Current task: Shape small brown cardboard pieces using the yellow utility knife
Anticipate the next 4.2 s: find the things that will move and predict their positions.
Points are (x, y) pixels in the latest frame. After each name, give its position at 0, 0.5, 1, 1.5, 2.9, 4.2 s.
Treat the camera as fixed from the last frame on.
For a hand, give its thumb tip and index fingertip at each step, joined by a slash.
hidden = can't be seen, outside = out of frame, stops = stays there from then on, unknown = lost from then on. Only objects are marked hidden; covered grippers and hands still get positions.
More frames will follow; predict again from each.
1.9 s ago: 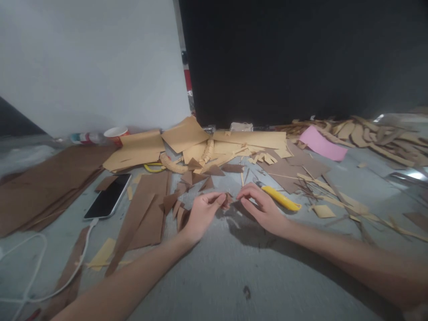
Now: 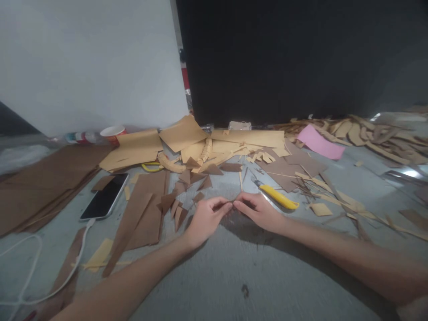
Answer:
small brown cardboard piece: (232, 206) (232, 204) (231, 206) (230, 212) (225, 193) (232, 198)
dark brown cardboard strip: (231, 167) (231, 167) (231, 167) (231, 167) (223, 196) (230, 200)
left hand: (234, 203)/(233, 212) (235, 207)/(233, 218) (234, 204)/(232, 214) (234, 203)/(230, 213) (225, 198)/(222, 196) (233, 205)/(235, 193)
right hand: (234, 203)/(237, 212) (235, 200)/(237, 212) (234, 203)/(239, 214) (232, 209)/(241, 219) (251, 182)/(249, 188) (241, 192)/(235, 192)

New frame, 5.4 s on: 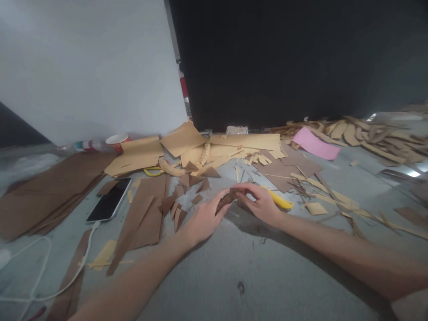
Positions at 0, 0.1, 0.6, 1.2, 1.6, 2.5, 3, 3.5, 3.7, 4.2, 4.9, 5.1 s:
left hand: (229, 205)/(229, 191) (229, 205)/(229, 190) (229, 206)/(229, 190) (225, 200)/(226, 187) (226, 202)/(226, 193) (230, 209)/(232, 201) (230, 208)/(231, 201) (229, 206)/(230, 200) (229, 207)/(231, 201) (227, 207)/(228, 199) (224, 197)/(229, 193) (222, 197)/(228, 189)
right hand: (237, 193)/(231, 189) (238, 194)/(232, 191) (238, 195)/(231, 194) (237, 196)/(233, 195) (235, 200)/(232, 201) (233, 195)/(235, 205) (233, 199)/(233, 205) (235, 200)/(233, 205) (232, 200)/(234, 207) (234, 198)/(234, 202) (234, 198)/(235, 195) (233, 199)/(233, 197)

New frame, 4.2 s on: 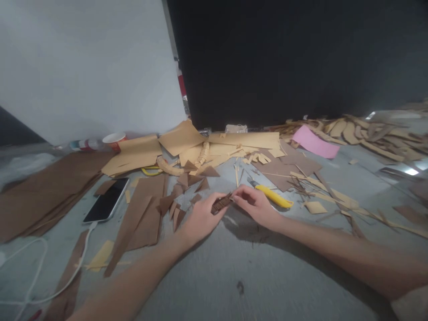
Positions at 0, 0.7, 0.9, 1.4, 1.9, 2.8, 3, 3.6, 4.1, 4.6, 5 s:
small brown cardboard piece: (223, 202) (225, 195) (223, 198) (224, 201) (225, 202) (225, 202) (227, 201) (226, 203) (225, 211) (225, 210) (229, 203)
dark brown cardboard strip: (221, 204) (222, 196) (222, 200) (222, 203) (223, 204) (224, 204) (226, 203) (225, 205) (223, 213) (224, 212) (227, 203)
left hand: (226, 206)/(227, 199) (223, 197)/(228, 193) (221, 196)/(227, 189) (220, 196)/(225, 192) (220, 198)/(223, 193) (221, 200)/(225, 195) (221, 201)/(224, 195) (221, 201)/(224, 194) (221, 202)/(223, 197) (220, 202)/(225, 195) (228, 209)/(230, 195)

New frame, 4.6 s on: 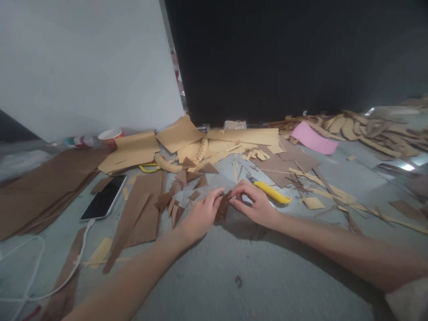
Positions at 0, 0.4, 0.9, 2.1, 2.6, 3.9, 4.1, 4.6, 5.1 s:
small brown cardboard piece: (223, 207) (227, 199) (226, 198) (226, 196) (226, 195) (228, 198) (228, 198) (226, 197) (225, 195)
dark brown cardboard strip: (222, 209) (225, 199) (224, 199) (224, 197) (224, 197) (227, 199) (226, 199) (225, 199) (223, 196)
left hand: (218, 198)/(223, 191) (227, 206)/(228, 191) (225, 204)/(224, 191) (225, 204)/(224, 188) (225, 203)/(225, 188) (227, 205)/(231, 191) (227, 204)/(230, 190) (225, 204)/(228, 190) (223, 203)/(225, 186)
right hand: (231, 200)/(232, 200) (234, 197)/(236, 200) (235, 199)/(235, 195) (237, 195)/(237, 195) (236, 195)/(234, 192) (232, 191)/(237, 200) (231, 192)/(235, 197) (233, 196)/(232, 199) (233, 198)/(230, 200)

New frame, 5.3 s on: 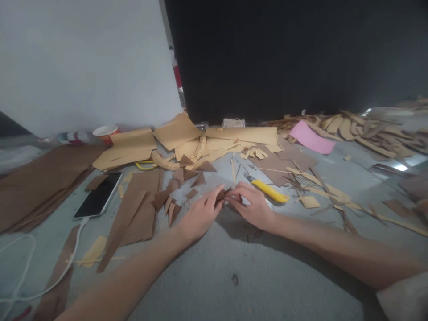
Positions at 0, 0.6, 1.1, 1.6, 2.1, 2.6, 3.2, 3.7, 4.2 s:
left hand: (221, 201)/(225, 186) (222, 201)/(226, 189) (223, 204)/(229, 193) (223, 202)/(228, 192) (222, 203)/(226, 189) (224, 203)/(229, 192) (222, 201)/(227, 190) (210, 203)/(225, 191) (213, 204)/(227, 190)
right hand: (229, 198)/(226, 200) (231, 192)/(230, 191) (230, 191)/(231, 200) (230, 194)/(227, 198) (230, 196)/(227, 198) (232, 198)/(235, 195) (231, 201)/(227, 196) stops

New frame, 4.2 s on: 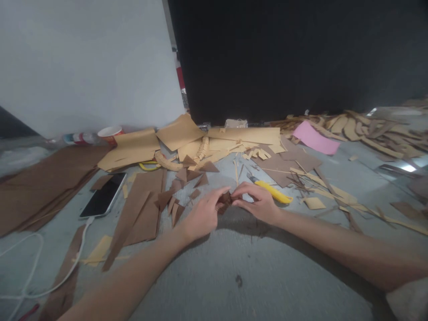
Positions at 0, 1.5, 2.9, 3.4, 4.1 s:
small brown cardboard piece: (226, 199) (228, 194) (229, 188) (228, 196) (223, 192)
dark brown cardboard strip: (225, 199) (230, 191) (228, 171) stops
left hand: (216, 205)/(230, 190) (223, 199)/(227, 184) (222, 197)/(234, 187) (225, 194)/(228, 190) (225, 192)/(222, 185)
right hand: (233, 203)/(232, 199) (236, 188)/(238, 190) (235, 187)/(237, 185) (233, 194)/(235, 194) (231, 201)/(226, 200)

